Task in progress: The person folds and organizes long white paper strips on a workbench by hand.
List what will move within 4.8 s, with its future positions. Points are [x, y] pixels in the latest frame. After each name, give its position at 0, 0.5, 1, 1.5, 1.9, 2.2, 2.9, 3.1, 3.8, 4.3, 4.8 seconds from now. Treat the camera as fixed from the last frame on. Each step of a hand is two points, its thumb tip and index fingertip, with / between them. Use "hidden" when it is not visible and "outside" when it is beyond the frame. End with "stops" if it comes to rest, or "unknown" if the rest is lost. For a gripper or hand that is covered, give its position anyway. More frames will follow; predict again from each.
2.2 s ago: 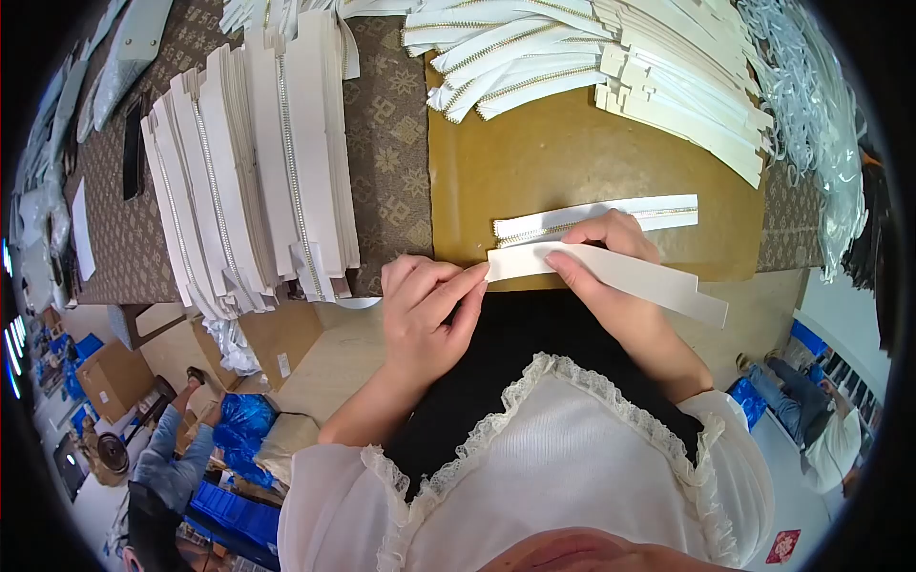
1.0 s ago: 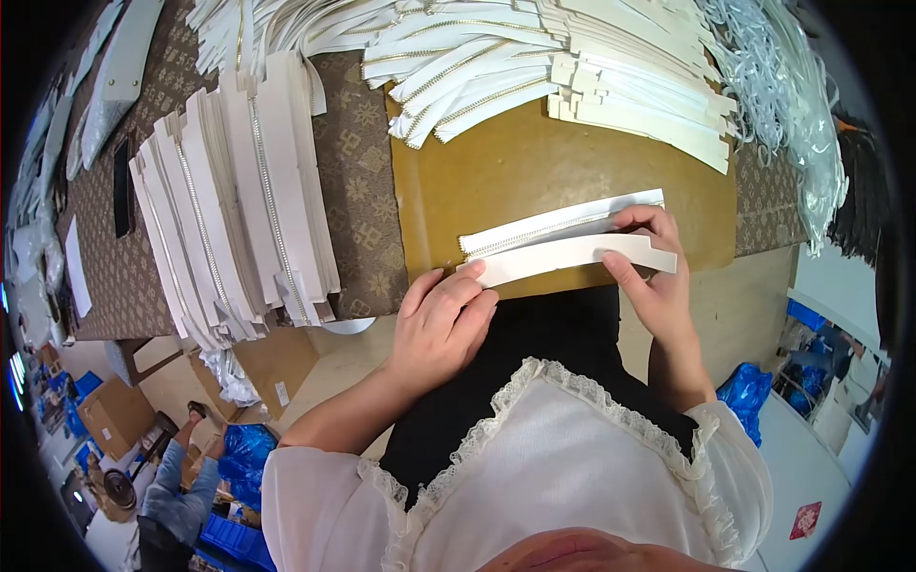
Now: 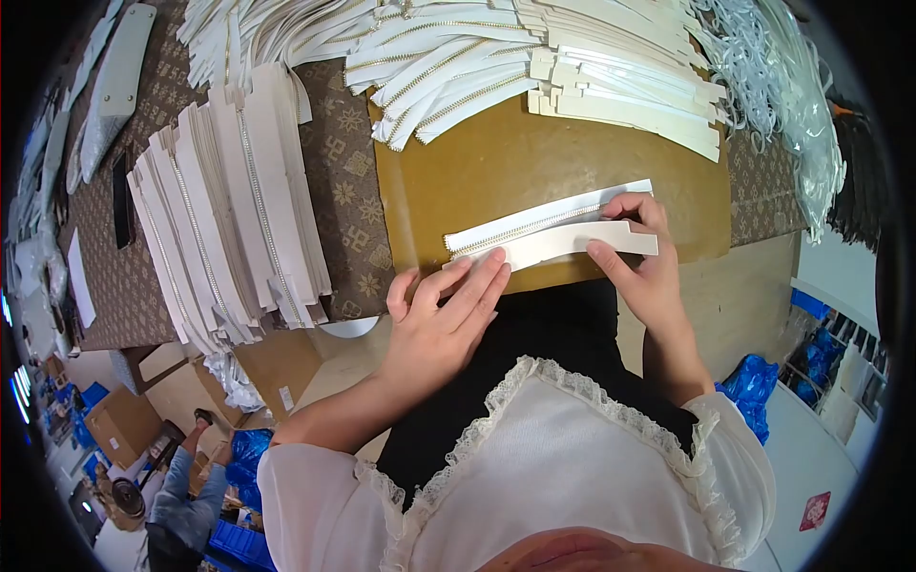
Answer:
cream notched strip: [547, 243] [546, 244] [543, 246] [545, 244] [544, 244] [531, 248] [533, 247] [528, 248] [542, 257] [557, 276] [557, 276]
cream notched strip: hidden hidden hidden hidden hidden hidden hidden hidden hidden [636, 121] [599, 150]
left hand: [483, 313]/[502, 272] [480, 314]/[501, 273] [537, 299]/[561, 257] [527, 300]/[556, 257] [542, 296]/[567, 252] [572, 284]/[597, 244] [573, 287]/[600, 243] [588, 279]/[614, 235] [464, 308]/[465, 280] [502, 305]/[501, 278] [527, 219]/[506, 159]
right hand: [593, 249]/[600, 236] [593, 249]/[597, 236] [605, 244]/[612, 232] [634, 231]/[644, 235] [632, 229]/[644, 231] [632, 231]/[644, 231] [631, 229]/[643, 231] [629, 230]/[642, 227] [612, 252]/[612, 238] [639, 125]/[645, 102] [613, 155]/[618, 148]

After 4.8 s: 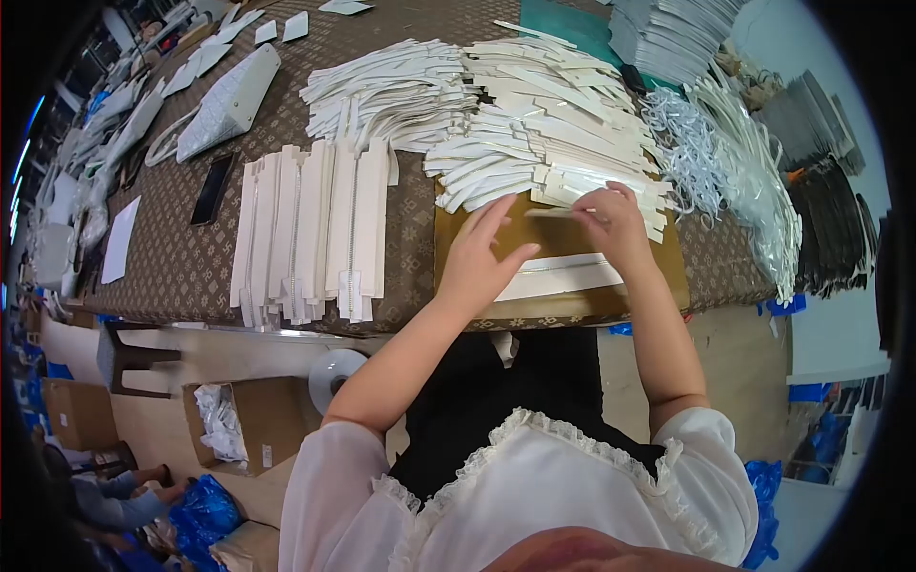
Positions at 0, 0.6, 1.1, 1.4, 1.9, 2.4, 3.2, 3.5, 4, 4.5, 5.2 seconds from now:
cream notched strip: [570, 213] [527, 224] [524, 232] [525, 245] [468, 222] [525, 241] [572, 238] [583, 244] [571, 252] stops
left hand: [526, 237]/[516, 204] [522, 234]/[522, 223] [516, 242]/[520, 232] [513, 248]/[515, 240] [426, 242]/[420, 230] [516, 279]/[495, 261] [519, 242]/[512, 228] [505, 248]/[497, 237] [498, 257]/[489, 247] unknown
right hand: [578, 216]/[580, 210] [543, 228]/[541, 222] [542, 242]/[534, 236] [549, 232]/[546, 228] [699, 143]/[697, 134] [556, 226]/[538, 186] [564, 256]/[558, 203] [536, 246]/[542, 230] [531, 253]/[540, 244] stops

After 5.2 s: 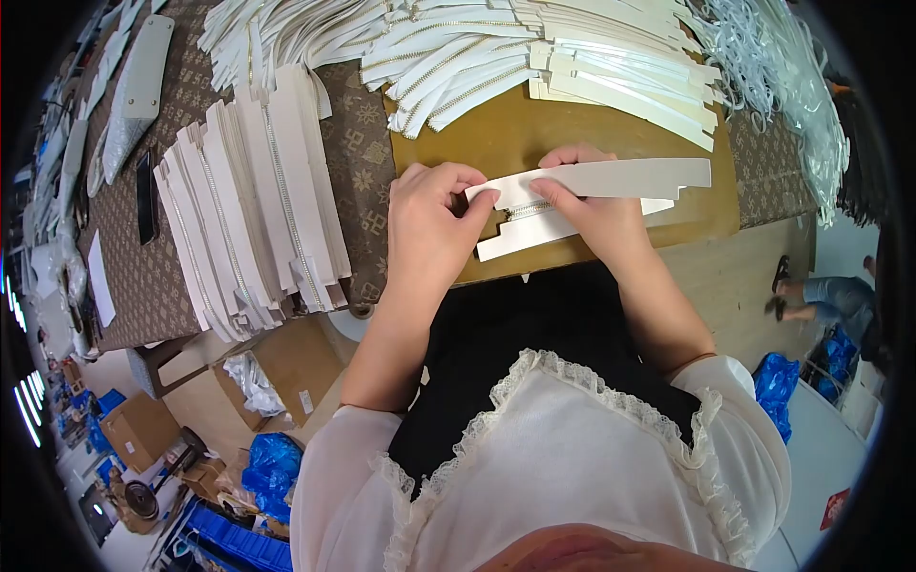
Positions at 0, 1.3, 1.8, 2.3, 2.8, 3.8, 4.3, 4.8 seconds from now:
cream notched strip: [593, 179] [577, 174] [578, 174] [578, 174] [579, 176] [589, 174] [591, 172] [563, 182]
left hand: [490, 195]/[477, 188] [542, 267]/[536, 224] [544, 266]/[543, 219] [545, 266]/[550, 219] [610, 249]/[608, 203] [612, 254]/[614, 199] [619, 251]/[626, 198] [646, 229]/[643, 182]
right hand: [534, 184]/[546, 170] [640, 158]/[647, 156] [634, 158]/[646, 157] [632, 160]/[647, 155] [644, 157]/[658, 155] [658, 152]/[671, 158] stops

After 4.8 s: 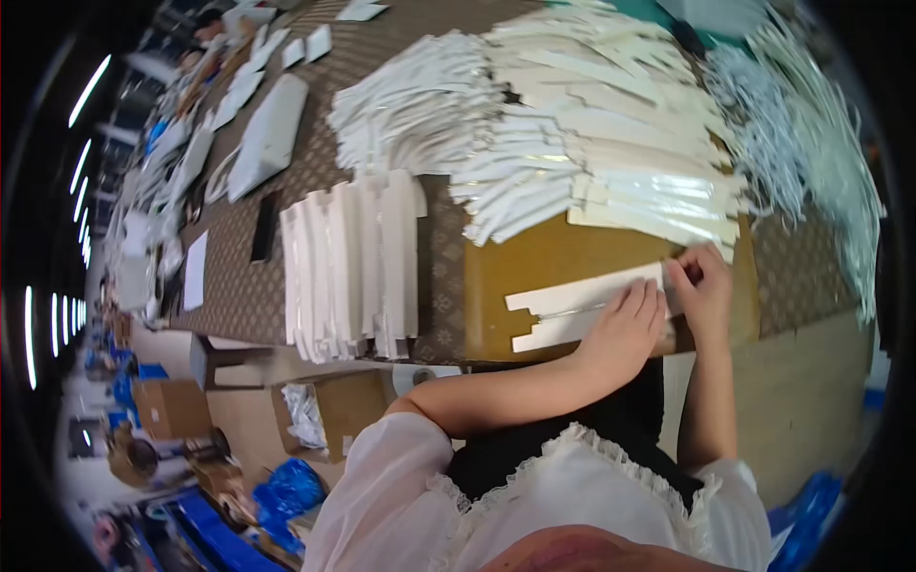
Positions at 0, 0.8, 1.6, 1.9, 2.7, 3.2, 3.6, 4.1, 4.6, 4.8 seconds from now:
cream notched strip: [570, 329] [592, 317] [592, 314] [592, 313] [594, 311] [601, 308] stops
cream notched strip: [590, 292] [596, 277] [592, 278] [589, 277] [591, 277] [592, 273] [590, 270] [595, 282] stops
cream notched strip: hidden hidden hidden hidden hidden hidden [657, 254] [655, 237] [612, 240] [597, 236]
white zipper with metal teeth: [587, 310] [609, 285] stops
left hand: [656, 334]/[655, 293] [524, 308]/[510, 288] [507, 333]/[514, 325] [506, 331]/[511, 321] [502, 330]/[511, 320] [503, 325]/[510, 314] [531, 333]/[522, 304] [540, 302]/[528, 266] [595, 238]/[591, 222] [589, 230]/[589, 224]
right hand: [670, 265]/[682, 269] [673, 258]/[683, 262] [632, 374]/[625, 380] [553, 395]/[549, 393] [541, 392]/[543, 392] [538, 393]/[547, 391] [592, 389]/[590, 382] [640, 237]/[642, 221] [639, 236]/[637, 230] [633, 228]/[630, 221]

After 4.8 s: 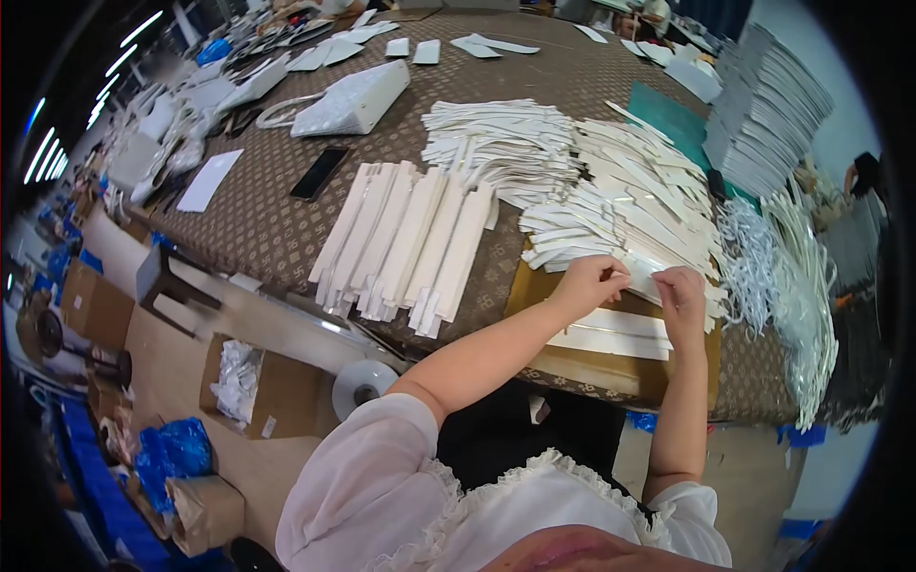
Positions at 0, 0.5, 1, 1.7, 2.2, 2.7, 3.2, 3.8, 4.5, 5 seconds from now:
cream notched strip: [608, 343] [608, 343] [608, 343] [608, 343] [608, 343] [608, 343] [609, 347] [596, 326] stops
cream notched strip: [618, 322] [618, 322] [618, 322] [618, 322] [618, 322] [618, 322] [611, 318] [647, 351] stops
cream notched strip: [640, 280] [623, 273] [621, 270] [634, 277] [650, 257] [648, 302] [703, 335] [621, 334] [614, 334] [611, 333]
left hand: [626, 281]/[625, 278] [617, 279]/[618, 272] [619, 278]/[617, 273] [621, 282]/[622, 280] [608, 254]/[603, 240] [624, 319]/[621, 294] [551, 347]/[564, 315] [541, 358]/[546, 330] [537, 355]/[540, 321] [537, 355]/[542, 318]
right hand: [656, 288]/[658, 281] [633, 273]/[633, 270] [634, 269]/[631, 264] [644, 275]/[645, 272] [781, 291]/[784, 282] [671, 297]/[676, 275] [689, 329]/[695, 320] [579, 352]/[591, 342] [574, 346]/[585, 338] [574, 345]/[585, 338]

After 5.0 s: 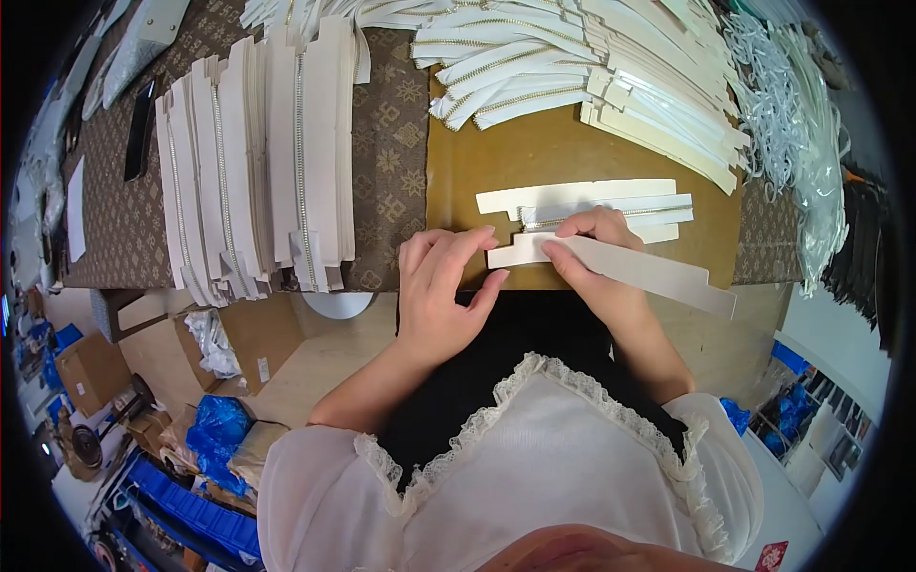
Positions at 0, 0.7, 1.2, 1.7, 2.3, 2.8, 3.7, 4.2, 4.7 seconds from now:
cream notched strip: [615, 262] [613, 262] [612, 263] [616, 260] [605, 238] [601, 238] [598, 243] [595, 241] [583, 243]
left hand: [495, 271]/[488, 227] [487, 276]/[507, 251] [492, 298]/[510, 261] [520, 305]/[535, 265] [510, 290]/[539, 259] [513, 282]/[545, 256] [592, 289]/[622, 243] [593, 294]/[622, 243] [634, 289]/[660, 239]
right hand: [549, 244]/[565, 233] [549, 244]/[565, 233] [548, 245]/[565, 232] [577, 248]/[590, 238] [653, 242]/[659, 240] [648, 242]/[657, 238] [672, 237]/[683, 238] stops

